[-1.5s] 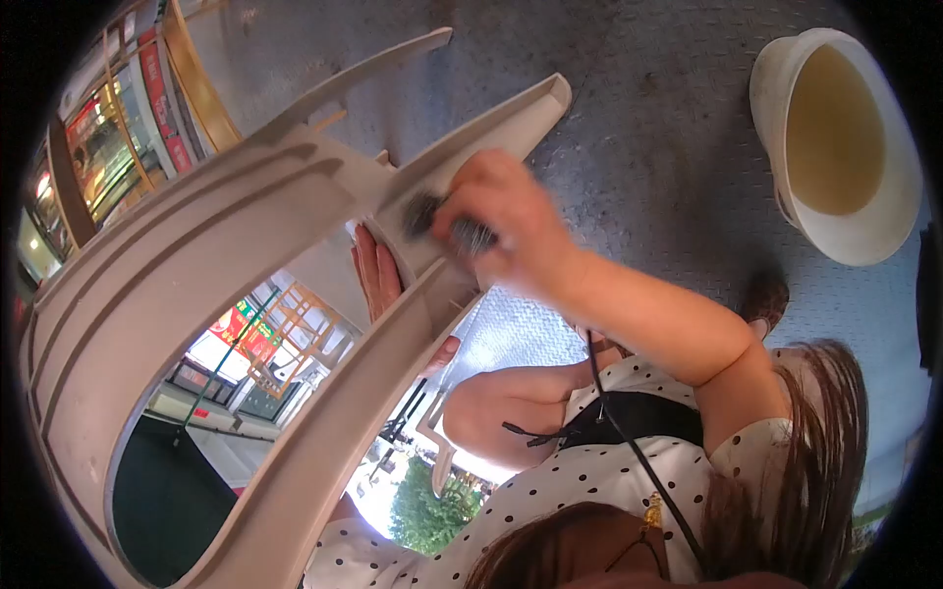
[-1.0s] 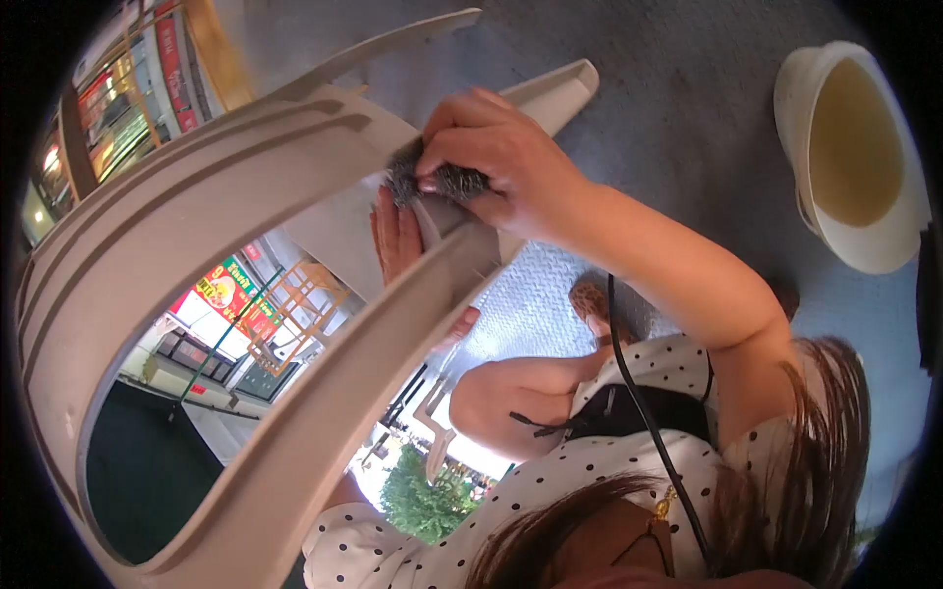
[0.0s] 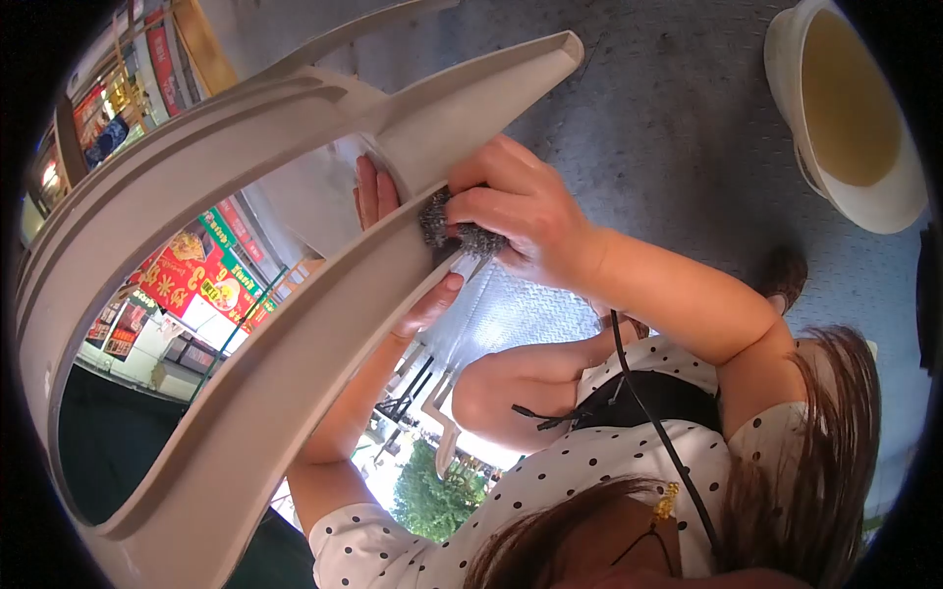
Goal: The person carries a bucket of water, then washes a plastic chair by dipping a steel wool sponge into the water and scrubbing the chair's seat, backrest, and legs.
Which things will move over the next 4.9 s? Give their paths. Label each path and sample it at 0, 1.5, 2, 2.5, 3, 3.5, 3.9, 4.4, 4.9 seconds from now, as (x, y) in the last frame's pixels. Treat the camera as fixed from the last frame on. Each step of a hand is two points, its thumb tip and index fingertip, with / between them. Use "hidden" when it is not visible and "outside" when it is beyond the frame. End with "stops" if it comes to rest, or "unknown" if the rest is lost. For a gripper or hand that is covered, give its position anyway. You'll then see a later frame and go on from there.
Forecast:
beige plastic chair: (236, 147) hidden hidden hidden hidden (277, 130) (270, 134) (257, 132) (258, 140)
steel wool sponge: (457, 227) (567, 50) (546, 49) (553, 51) (561, 61) (563, 43) (582, 36) (571, 37) (555, 36)
right hand: (476, 232)/(462, 219) (557, 56)/(561, 37) (561, 54)/(554, 44) (567, 53)/(562, 46) (560, 61)/(558, 48) (569, 50)/(561, 33) (588, 49)/(573, 30) (593, 46)/(576, 33) (584, 58)/(564, 47)

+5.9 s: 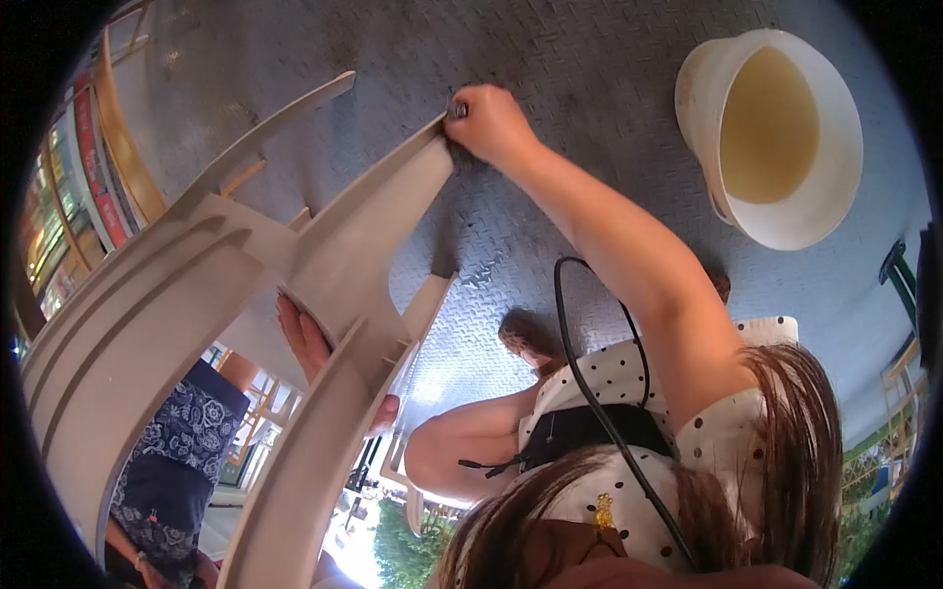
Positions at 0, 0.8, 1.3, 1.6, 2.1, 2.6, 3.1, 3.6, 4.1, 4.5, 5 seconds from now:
beige plastic chair: hidden (197, 284) (203, 283) (208, 285) (213, 289) (202, 296) (176, 316) (125, 358) (181, 432) (196, 441) (182, 431)
steel wool sponge: (457, 110) (482, 152) (493, 167) (496, 171) (382, 304) (439, 164) (346, 269) (384, 255) outside (279, 555) (362, 423)
right hand: (444, 123)/(447, 109) (487, 167)/(478, 156) (482, 169)/(477, 157) (486, 151)/(489, 146) (364, 315)/(378, 300) (419, 179)/(431, 166) (335, 275)/(339, 264) (370, 251)/(381, 238) outside (261, 540)/(260, 563) (351, 422)/(352, 423)

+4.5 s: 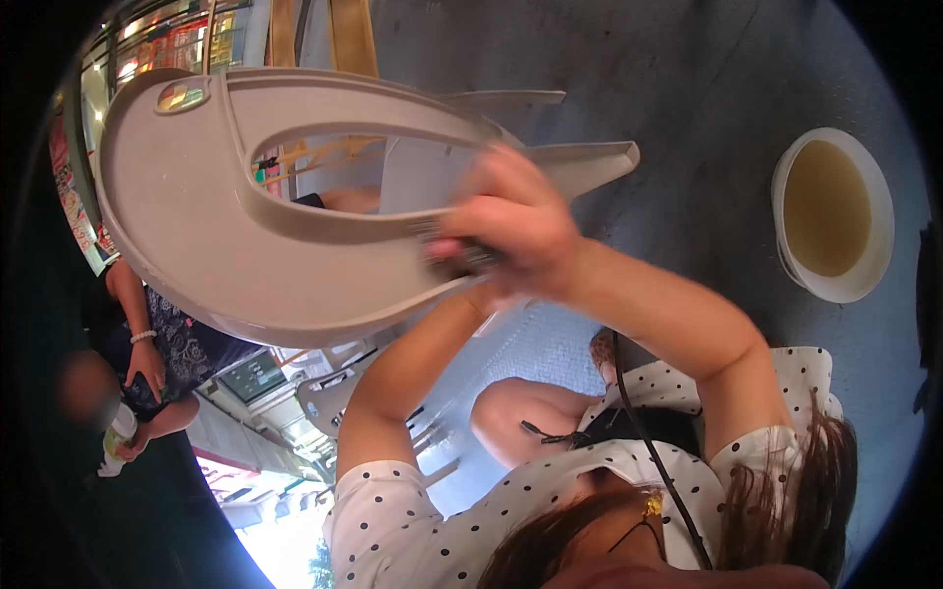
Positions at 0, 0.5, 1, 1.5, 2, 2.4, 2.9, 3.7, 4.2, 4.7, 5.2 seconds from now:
beige plastic chair: (361, 236) (380, 204) (352, 330) (342, 391) (372, 244) (305, 189) (320, 155) (363, 238) (349, 239) (378, 451) (381, 470)
steel wool sponge: (464, 255) (542, 248) (442, 468) (219, 377) (351, 478) (279, 405) (258, 394) (324, 485) (285, 459) (204, 430) (293, 519)
left hand: (548, 276)/(526, 200) (557, 296)/(511, 195) (388, 539)/(384, 393) (425, 508)/(412, 410) (399, 404)/(366, 383) (399, 414)/(356, 390) (409, 386)/(335, 359) (366, 450)/(320, 400) (441, 475)/(404, 425) (462, 521)/(419, 458) (442, 541)/(404, 442)
right hand: (449, 247)/(454, 241) (530, 251)/(540, 239) (427, 453)/(425, 459) (250, 400)/(205, 404) (348, 453)/(318, 472) (300, 407)/(256, 404) (277, 379)/(223, 371) (339, 471)/(293, 469) (312, 458)/(260, 460) (243, 459)/(214, 434) (303, 512)/(285, 520)

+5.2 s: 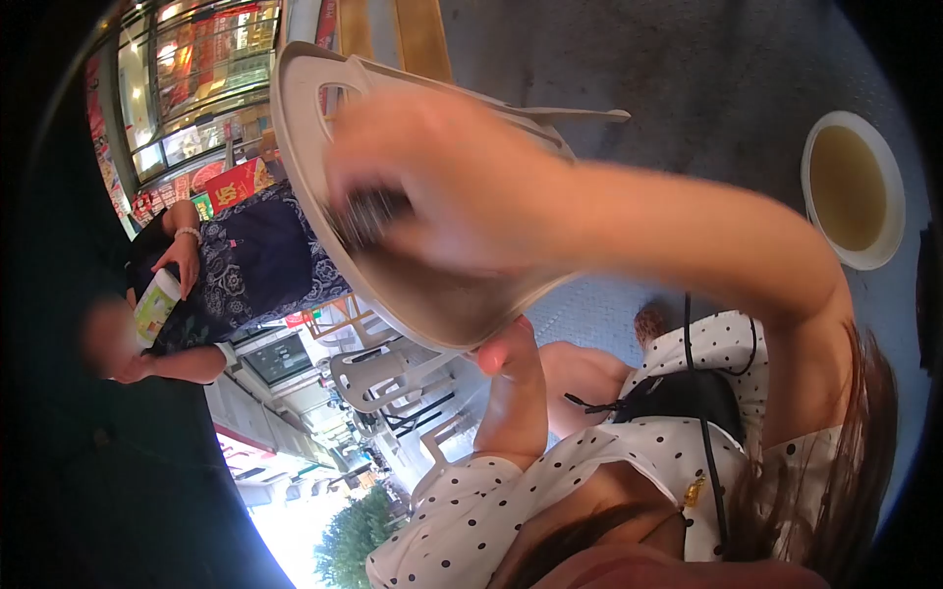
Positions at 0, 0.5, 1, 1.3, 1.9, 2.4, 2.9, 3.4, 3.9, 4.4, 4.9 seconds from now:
beige plastic chair: (435, 280) (415, 246) (380, 172) (460, 145) (480, 92) (478, 91) (404, 156) (390, 127) (367, 147) (364, 150) (346, 80)
steel wool sponge: (371, 215) (395, 179) (413, 196) (482, 62) (487, 127) (462, 146) (407, 81) (403, 166) (376, 198) (378, 184) (344, 185)
left hand: (482, 360)/(457, 267) (446, 346)/(432, 237) (433, 325)/(418, 230) (452, 339)/(466, 230) (358, 202)/(294, 175) (364, 225)/(296, 181) (382, 250)/(353, 201) (380, 269)/(374, 232) (369, 272)/(363, 233) (371, 266)/(361, 217) (335, 258)/(315, 208)
right hand: (379, 220)/(371, 199) (405, 196)/(385, 175) (427, 188)/(409, 173) (454, 71)/(464, 55) (468, 132)/(478, 119) (468, 137)/(473, 127) (397, 99)/(402, 61) (422, 177)/(396, 157) (411, 213)/(381, 201) (412, 190)/(371, 186) (327, 181)/(315, 173)

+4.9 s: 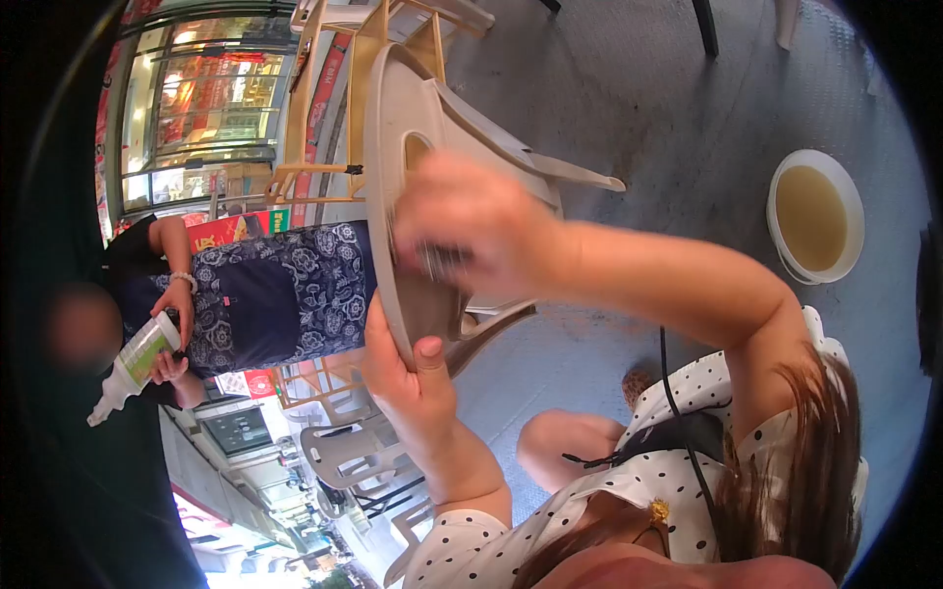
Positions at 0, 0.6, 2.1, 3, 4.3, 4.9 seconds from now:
beige plastic chair: (457, 147) (496, 211) (493, 231) (533, 213) (470, 178) (458, 183)
steel wool sponge: (441, 261) (418, 83) (560, 204) (802, 235) (469, 98) (441, 88)
left hand: (436, 339)/(385, 281) (440, 361)/(382, 303) (421, 407)/(378, 348) (410, 161)/(403, 84) (399, 134)/(383, 81) (390, 132)/(380, 100)
right hand: (416, 253)/(411, 240) (385, 105)/(389, 85) (540, 214)/(535, 206) (797, 236)/(794, 213) (444, 113)/(457, 73) (420, 105)/(433, 78)

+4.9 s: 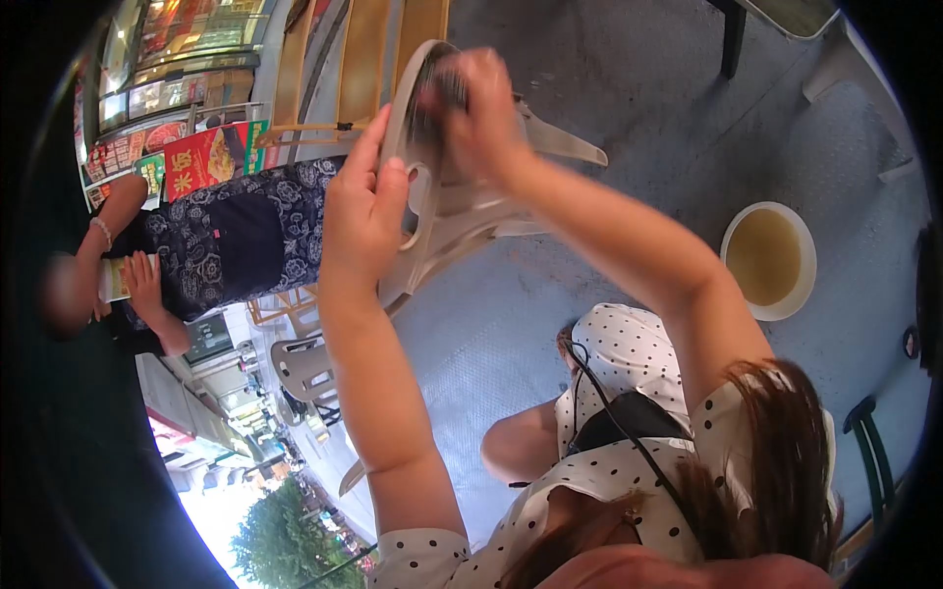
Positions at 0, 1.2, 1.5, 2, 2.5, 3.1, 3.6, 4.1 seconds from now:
beige plastic chair: (449, 206) (466, 201) (467, 218) (485, 151) (499, 124) (476, 92) (474, 68) (465, 87)
steel wool sponge: (446, 93) (455, 94) (419, 124) (445, 50) (492, 47) outside outside (495, 57)
left hand: (398, 159)/(390, 114) (387, 152)/(382, 104) (388, 161)/(378, 110) (403, 139)/(373, 95) (386, 120)/(343, 76) (371, 88)/(325, 54) (365, 63)/(334, 31) (364, 70)/(327, 38)
right hand: (424, 106)/(440, 82) (446, 115)/(451, 84) (423, 120)/(425, 93) (438, 42)/(451, 43) (479, 49)/(481, 55) outside outside/(451, 5) (488, 65)/(493, 42)

